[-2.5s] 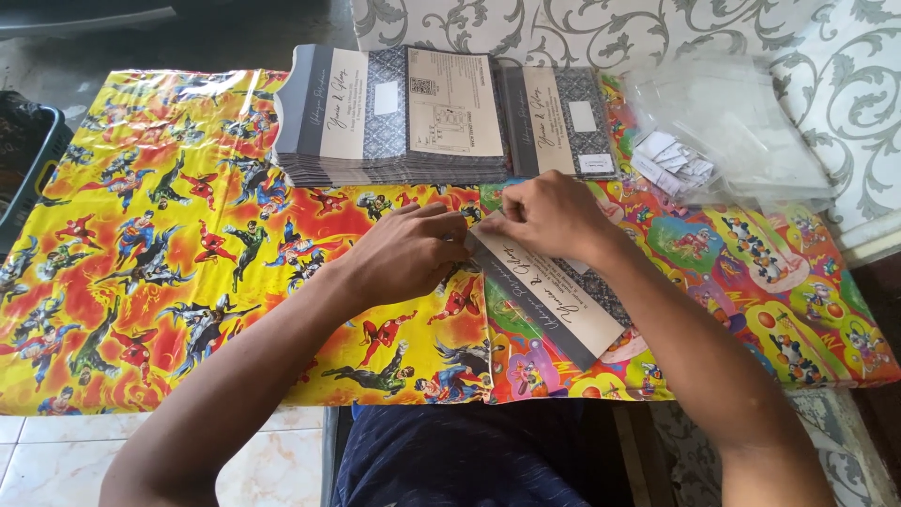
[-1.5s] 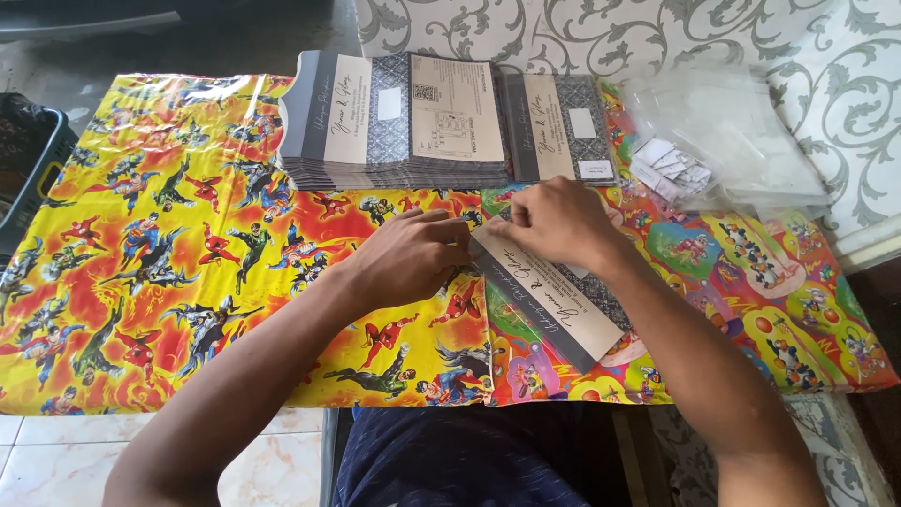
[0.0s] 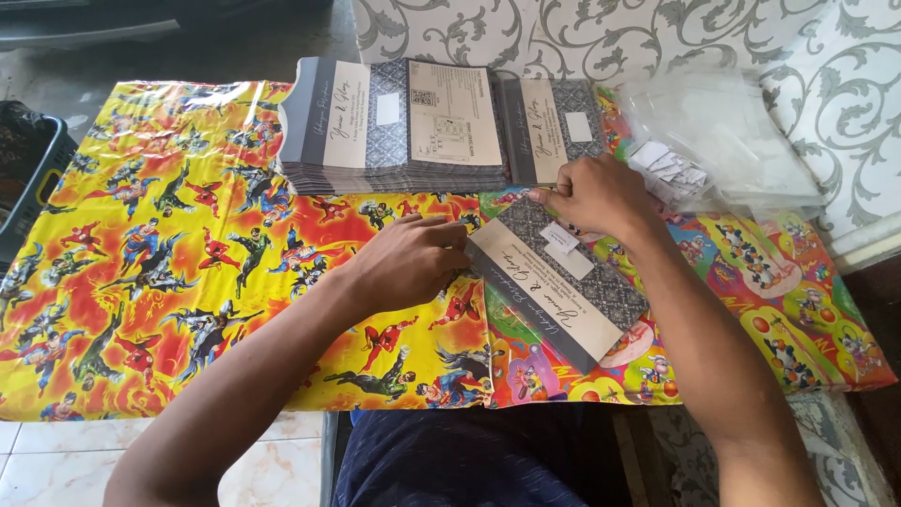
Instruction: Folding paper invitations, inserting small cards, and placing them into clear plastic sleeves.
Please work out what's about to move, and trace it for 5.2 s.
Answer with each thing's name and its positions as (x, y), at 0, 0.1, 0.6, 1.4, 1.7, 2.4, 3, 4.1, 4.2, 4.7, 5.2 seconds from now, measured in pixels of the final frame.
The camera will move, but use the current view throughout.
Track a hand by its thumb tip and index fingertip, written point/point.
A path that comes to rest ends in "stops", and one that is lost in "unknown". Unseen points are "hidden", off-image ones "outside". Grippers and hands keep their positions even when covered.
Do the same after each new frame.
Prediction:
right hand: (537, 193)/(573, 209) (539, 194)/(571, 209) (537, 199)/(565, 212) (479, 235)/(523, 247) (519, 205)/(559, 222) (480, 229)/(528, 235) (483, 227)/(532, 237) (521, 210)/(557, 223) (511, 217)/(548, 228) (470, 246)/(516, 253) (496, 217)/(549, 231)

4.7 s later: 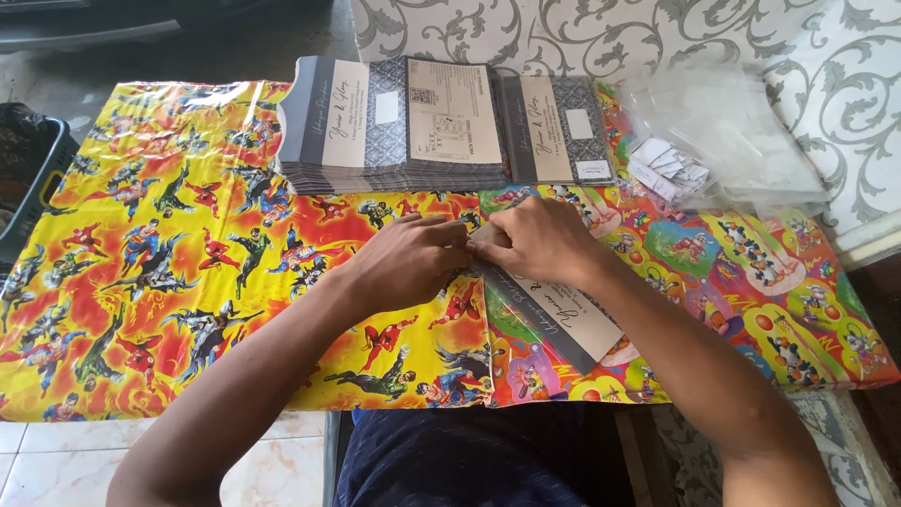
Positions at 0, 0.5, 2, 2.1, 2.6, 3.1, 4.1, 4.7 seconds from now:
right hand: (469, 245)/(516, 252) (495, 216)/(549, 229) (503, 215)/(540, 223) (491, 225)/(529, 229) (470, 246)/(513, 245) (470, 241)/(520, 243) (482, 218)/(528, 232) (512, 205)/(554, 216)

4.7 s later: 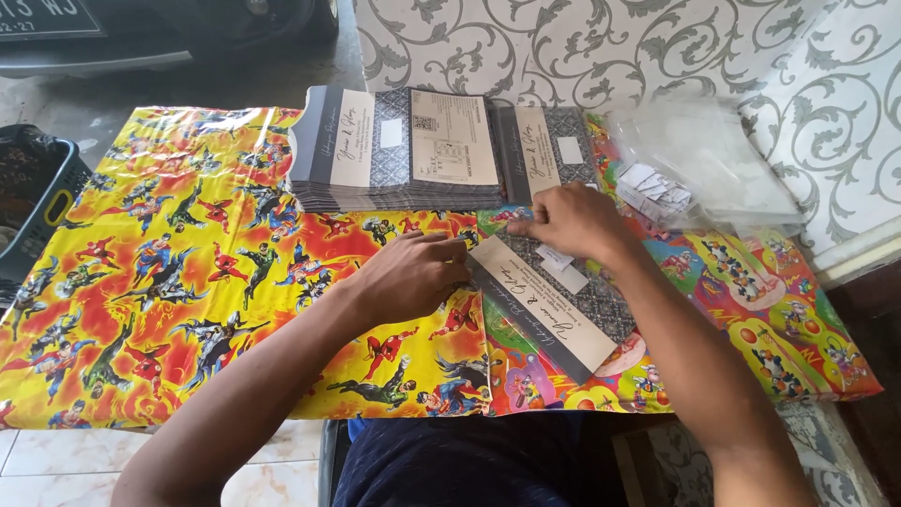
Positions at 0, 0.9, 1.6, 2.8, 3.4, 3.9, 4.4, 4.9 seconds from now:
folded invitation in clear plastic sleeve: (552, 294) (554, 293) (540, 142) (507, 179) (498, 179) (525, 132) (502, 161) (472, 143)
left hand: (456, 278)/(476, 277) (454, 274)/(470, 270) (459, 241)/(436, 175) (425, 188)/(432, 177) (423, 200)/(427, 186) (445, 211)/(439, 196) (435, 213)/(437, 201) (425, 198)/(424, 179)
right hand: (509, 224)/(548, 235) (526, 213)/(534, 216) (626, 108)/(625, 108) (551, 186)/(543, 165) (560, 171)/(554, 138) (551, 169)/(552, 180) (528, 202)/(531, 208) (531, 180)/(524, 187)

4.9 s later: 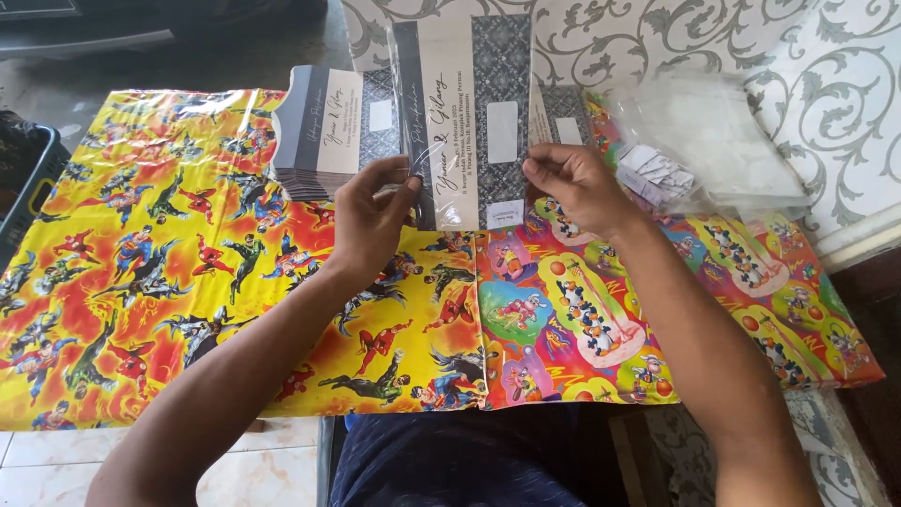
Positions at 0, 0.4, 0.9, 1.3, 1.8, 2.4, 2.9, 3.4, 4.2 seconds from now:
folded invitation in clear plastic sleeve: (465, 124) (454, 123) (580, 62) (564, 70) (535, 120) (526, 136) (514, 138) (519, 134) (528, 114)
left hand: (415, 184)/(414, 164) (414, 181)/(412, 159) (428, 197)/(424, 182) (429, 197)/(421, 178) (428, 201)/(427, 177) (433, 206)/(431, 182) (437, 208)/(436, 186) (436, 208)/(434, 187) (423, 199)/(428, 182)
right hand: (528, 163)/(520, 170) (529, 164)/(520, 164) (642, 86)/(640, 73) (631, 99)/(622, 94) (603, 124)/(602, 115) (566, 152)/(582, 135) (541, 196)/(579, 161) (554, 186)/(580, 164) (560, 189)/(565, 159)

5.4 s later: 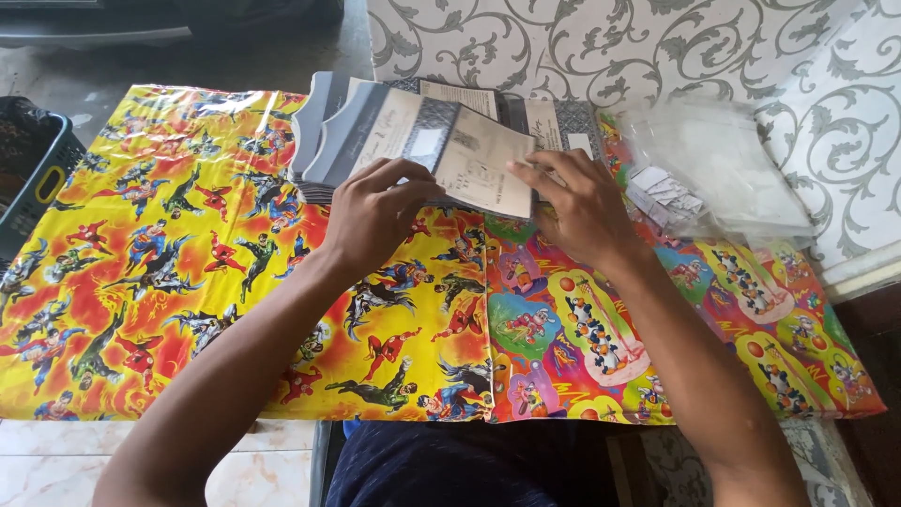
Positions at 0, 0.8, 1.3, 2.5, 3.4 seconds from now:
unfolded gray and cream invitation: (427, 145) (540, 83) (491, 99) (487, 179) (470, 199)
left hand: (426, 193)/(441, 191) (436, 199)/(418, 135) (423, 173)/(422, 151) (408, 198)/(418, 171) (402, 209)/(401, 193)
right hand: (530, 195)/(514, 164) (662, 112)/(650, 109) (602, 128)/(602, 118) (571, 181)/(556, 165) (551, 264)/(525, 202)

